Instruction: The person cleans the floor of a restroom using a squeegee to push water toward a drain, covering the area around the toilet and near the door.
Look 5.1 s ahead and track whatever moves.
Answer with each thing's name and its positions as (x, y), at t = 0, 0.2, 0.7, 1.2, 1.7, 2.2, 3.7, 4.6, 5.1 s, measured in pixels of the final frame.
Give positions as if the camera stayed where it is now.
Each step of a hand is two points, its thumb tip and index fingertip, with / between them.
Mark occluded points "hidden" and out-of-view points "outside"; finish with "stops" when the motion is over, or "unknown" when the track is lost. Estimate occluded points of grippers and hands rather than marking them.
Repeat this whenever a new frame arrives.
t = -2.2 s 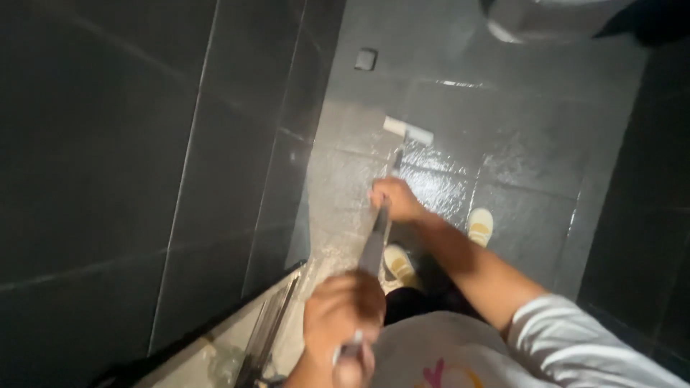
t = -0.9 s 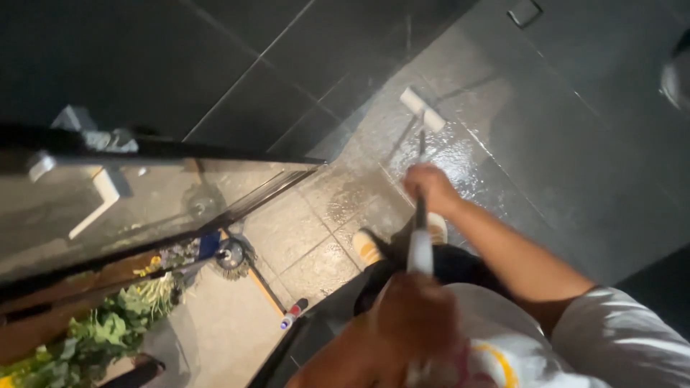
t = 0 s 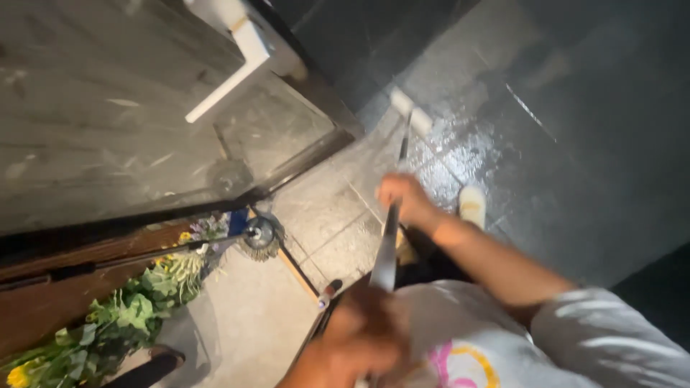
long-handled floor squeegee with white head: (394, 213) (380, 243) (388, 218) (394, 212) (374, 215) (325, 252) (350, 307) (370, 342) (425, 356)
left hand: (404, 374)/(402, 351) outside outside/(405, 363) (432, 371)/(419, 349) (338, 355)/(321, 345) outside/(233, 385) outside outside outside
right hand: (379, 203)/(389, 207) (368, 236)/(380, 239) (375, 213)/(384, 212) (376, 205)/(390, 208) (377, 189)/(383, 192) (337, 222)/(347, 226) (347, 259)/(356, 269) (367, 292)/(374, 299) (405, 296)/(411, 304)

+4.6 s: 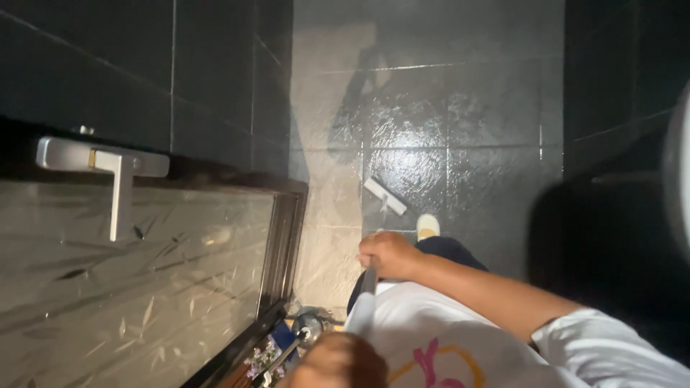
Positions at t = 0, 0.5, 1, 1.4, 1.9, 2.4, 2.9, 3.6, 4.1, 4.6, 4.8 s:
long-handled floor squeegee with white head: (373, 267) (408, 233) (477, 184) (501, 189) (513, 208) (542, 189) (574, 167) (575, 142) (551, 136) (514, 166) (517, 134)
left hand: (379, 379)/(366, 375) (421, 365)/(407, 345) (508, 287)/(501, 273) (543, 281)/(522, 276) (517, 281)/(497, 282) (578, 261)/(544, 259) (619, 241)/(592, 239) (626, 214)/(602, 208) (591, 211)/(577, 207) (543, 228)/(530, 223) (556, 210)/(542, 206)
right hand: (365, 253)/(375, 252) (390, 228)/(399, 229) (445, 176)/(452, 183) (466, 184)/(478, 190) (481, 204)/(493, 212) (506, 195)/(514, 202) (533, 173)/(541, 179) (535, 147)/(543, 155) (512, 137)/(521, 144) (479, 168)/(492, 176) (482, 139)/(492, 143)

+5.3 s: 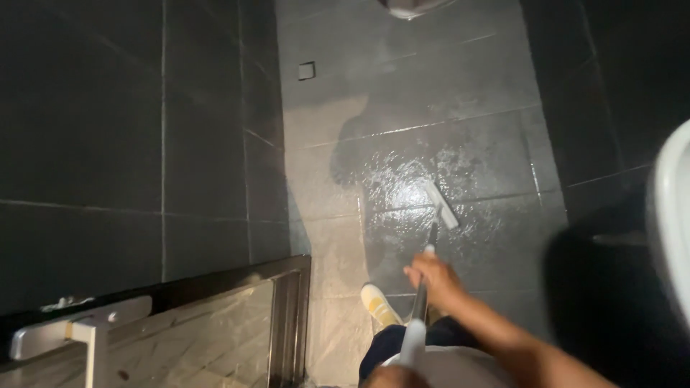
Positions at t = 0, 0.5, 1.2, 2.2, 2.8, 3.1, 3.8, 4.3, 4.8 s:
long-handled floor squeegee with white head: (423, 286) (371, 275) (311, 275) (219, 290) (323, 188) (301, 167) (340, 126) (418, 95) (392, 102)
left hand: outside outside (265, 383)/(260, 371) outside/(98, 387) (180, 186)/(211, 216) (206, 139)/(228, 179) (263, 52)/(286, 107) (360, 15)/(367, 62) outside/(349, 49)
right hand: (407, 273)/(420, 278) (372, 262)/(378, 263) (314, 266)/(331, 264) (240, 286)/(253, 282) (344, 200)/(349, 202) (313, 186)/(326, 187) (348, 154)/(353, 154) (415, 124)/(426, 129) (389, 147)/(396, 147)

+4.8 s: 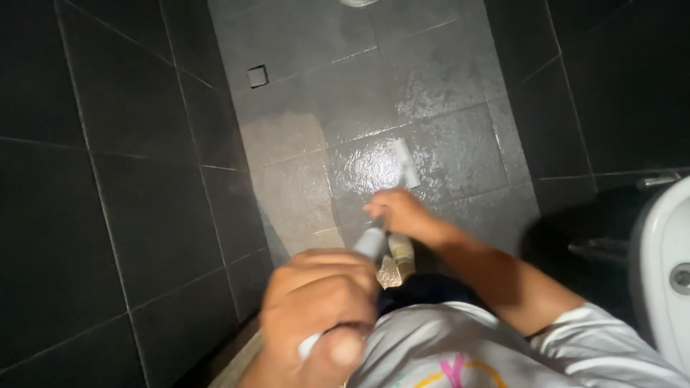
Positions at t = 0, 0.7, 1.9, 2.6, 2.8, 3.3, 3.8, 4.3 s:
long-handled floor squeegee with white head: (381, 221) (379, 209) (214, 234) (211, 209) (161, 212) (261, 128) (191, 93) (207, 61)
left hand: (348, 331)/(351, 328) (281, 244)/(304, 264) outside/(75, 330) (5, 291)/(75, 295) outside/(58, 282) (95, 154)/(155, 167) outside/(65, 78) outside/(111, 41)
right hand: (372, 214)/(380, 214) (384, 202)/(389, 203) (253, 225)/(261, 225) (258, 201)/(267, 200) (203, 214)/(218, 209) (291, 144)/(297, 144) (233, 132)/(240, 127) (239, 104)/(248, 102)

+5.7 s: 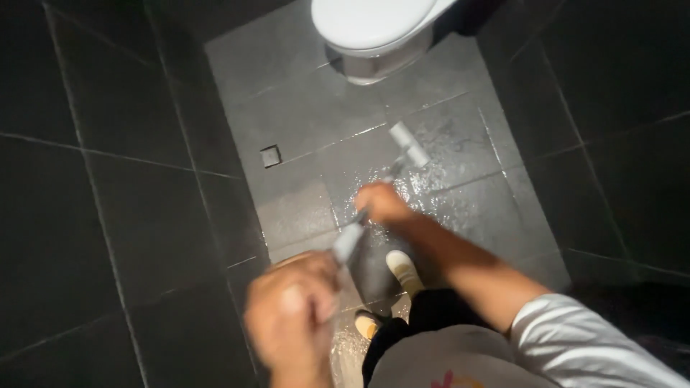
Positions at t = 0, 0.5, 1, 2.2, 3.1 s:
long-handled floor squeegee with white head: (363, 216) (438, 184) (458, 210) (415, 197) (324, 199)
left hand: (291, 295)/(321, 311) (411, 224)/(415, 250) (461, 263)/(454, 276) (452, 295)/(447, 294) (249, 317)/(292, 297)
right hand: (363, 215)/(364, 212) (423, 179)/(428, 180) (446, 205)/(452, 206) (401, 192)/(409, 193) (318, 202)/(327, 195)

